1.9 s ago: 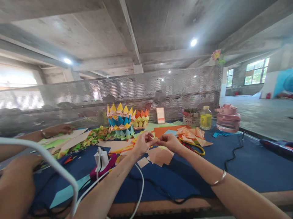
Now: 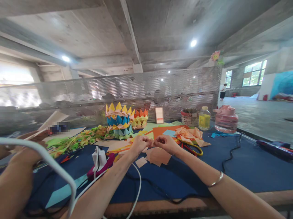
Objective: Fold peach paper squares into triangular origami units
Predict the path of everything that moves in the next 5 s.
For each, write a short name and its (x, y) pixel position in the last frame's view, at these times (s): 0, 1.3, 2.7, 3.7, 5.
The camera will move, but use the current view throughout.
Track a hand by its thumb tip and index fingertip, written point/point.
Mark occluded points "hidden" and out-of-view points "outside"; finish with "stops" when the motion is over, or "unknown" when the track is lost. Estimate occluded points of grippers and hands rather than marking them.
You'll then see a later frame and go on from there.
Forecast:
folded peach origami unit: (153, 143) (178, 128) hidden hidden hidden
peach paper square: (156, 155) (156, 155) (156, 142) (154, 137) (156, 135)
left hand: (155, 140)/(152, 145) (153, 147)/(153, 147) (157, 140)/(156, 141) (154, 138)/(154, 137) (156, 135)/(155, 137)
right hand: (154, 142)/(156, 145) (183, 129)/(181, 127) (157, 142)/(164, 143) (156, 138)/(158, 140) (158, 134)/(162, 128)

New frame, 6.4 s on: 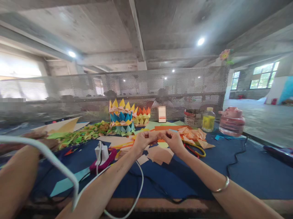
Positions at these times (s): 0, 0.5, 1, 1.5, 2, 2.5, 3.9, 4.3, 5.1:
right hand: (161, 133)/(163, 139) (157, 137)/(161, 138) (158, 137)/(160, 132) (161, 135)/(162, 132) (162, 134)/(164, 132) (162, 134)/(162, 131) (158, 142)/(157, 140) (158, 138)/(160, 139) (159, 138)/(161, 140)

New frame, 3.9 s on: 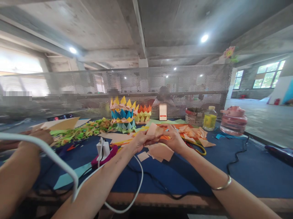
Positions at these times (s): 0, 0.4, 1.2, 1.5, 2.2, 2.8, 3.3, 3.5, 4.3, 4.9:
peach paper square: (155, 131) (155, 131) (156, 132) (156, 131) (158, 132) (160, 127) (159, 128) (159, 129) (157, 129) (156, 129)
left hand: (158, 137)/(158, 133) (159, 139)/(159, 134) (162, 139)/(161, 136) (161, 139)/(160, 137) (162, 139)/(161, 139) (160, 136)/(159, 130) (155, 137)/(161, 134) (157, 136)/(162, 136) (160, 135)/(158, 136) (160, 136)/(158, 137)
right hand: (158, 139)/(158, 138) (159, 135)/(161, 137) (159, 135)/(162, 138) (160, 135)/(162, 134) (159, 136)/(163, 126) (161, 132)/(163, 135) (161, 133)/(163, 135) (161, 133)/(164, 136) (158, 138)/(162, 136) (157, 138)/(160, 135)

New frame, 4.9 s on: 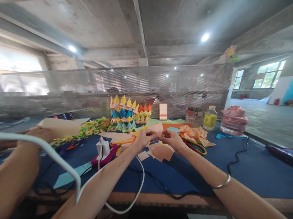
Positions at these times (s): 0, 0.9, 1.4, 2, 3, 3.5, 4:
left hand: (161, 135)/(158, 136) (159, 136)/(152, 124) (161, 135)/(156, 129) (161, 135)/(157, 129) (161, 140)/(159, 133) (160, 135)/(155, 130) (158, 134)/(155, 130)
right hand: (158, 137)/(160, 135) (157, 137)/(161, 136) (156, 138)/(157, 134) (156, 139)/(157, 136) (159, 136)/(158, 137) (162, 130)/(164, 127) (156, 136)/(159, 142)

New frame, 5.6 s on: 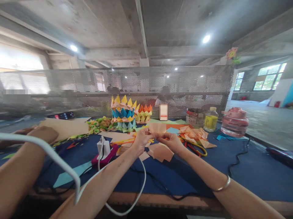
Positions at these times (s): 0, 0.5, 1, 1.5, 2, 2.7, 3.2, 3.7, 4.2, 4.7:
left hand: (160, 134)/(158, 130) (160, 135)/(158, 131) (160, 135)/(158, 131) (160, 135)/(159, 133) (157, 133)/(154, 135) (162, 137)/(160, 136) (159, 135)/(157, 135) (161, 137)/(158, 137) (160, 136)/(159, 134) (160, 136)/(157, 136)
right hand: (157, 138)/(159, 141) (157, 139)/(157, 142) (156, 139)/(158, 143) (156, 139)/(159, 143) (157, 138)/(162, 143) (156, 139)/(158, 142) (156, 140)/(159, 142) (159, 135)/(163, 138) (162, 131)/(159, 137) (160, 132)/(161, 136)

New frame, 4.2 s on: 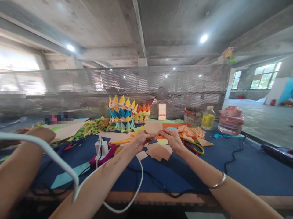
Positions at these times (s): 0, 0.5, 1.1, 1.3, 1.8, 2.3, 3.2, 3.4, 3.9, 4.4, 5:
left hand: (158, 135)/(157, 133) (158, 135)/(155, 135) (155, 130)/(152, 131) (155, 131)/(152, 132) (152, 128)/(150, 130) (156, 129)/(151, 132) (158, 133)/(151, 133) (158, 133)/(151, 133) (158, 132)/(153, 131) (158, 132)/(157, 135) (158, 133)/(154, 137)
right hand: (160, 130)/(157, 136) (158, 131)/(159, 135) (161, 129)/(160, 130) (161, 131)/(163, 127) (157, 138)/(154, 133) (156, 134)/(158, 135) (157, 133)/(163, 128) stops

